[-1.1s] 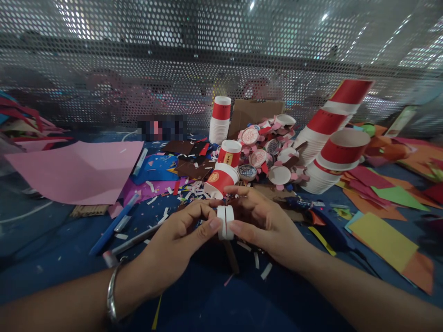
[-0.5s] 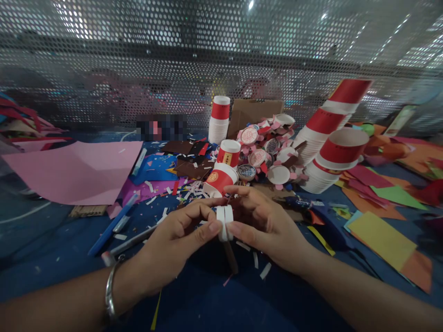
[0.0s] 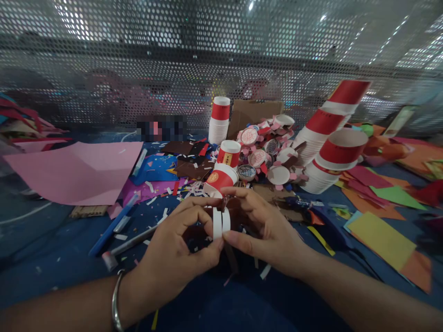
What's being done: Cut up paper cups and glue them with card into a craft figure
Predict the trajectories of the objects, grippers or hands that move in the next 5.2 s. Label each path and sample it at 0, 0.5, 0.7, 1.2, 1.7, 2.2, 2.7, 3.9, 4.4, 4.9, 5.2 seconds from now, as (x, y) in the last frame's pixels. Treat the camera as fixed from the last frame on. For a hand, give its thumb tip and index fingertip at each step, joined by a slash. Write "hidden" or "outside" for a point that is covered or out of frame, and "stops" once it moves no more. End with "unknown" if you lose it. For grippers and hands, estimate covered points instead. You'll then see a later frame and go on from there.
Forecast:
white paper cup-base piece with brown card strip: (221, 223) (221, 226) (222, 227) (216, 225) (210, 216) (205, 207) (206, 208) (221, 225) stops
left hand: (221, 238)/(213, 237) (217, 242)/(213, 246) (221, 242)/(216, 246) (222, 235)/(209, 241) (213, 217)/(200, 226) (209, 206)/(200, 215) (210, 211)/(197, 221) (217, 239)/(219, 246) (216, 241)/(224, 247) (213, 238)/(223, 243) (215, 241)/(231, 243)
right hand: (224, 238)/(221, 192) (225, 235)/(220, 197) (225, 236)/(220, 197) (225, 225)/(220, 203) (231, 209)/(230, 202) (216, 237)/(221, 222) (222, 230)/(226, 224) (228, 233)/(230, 224) (227, 235)/(230, 224) (228, 231)/(229, 221) (230, 229)/(231, 222)

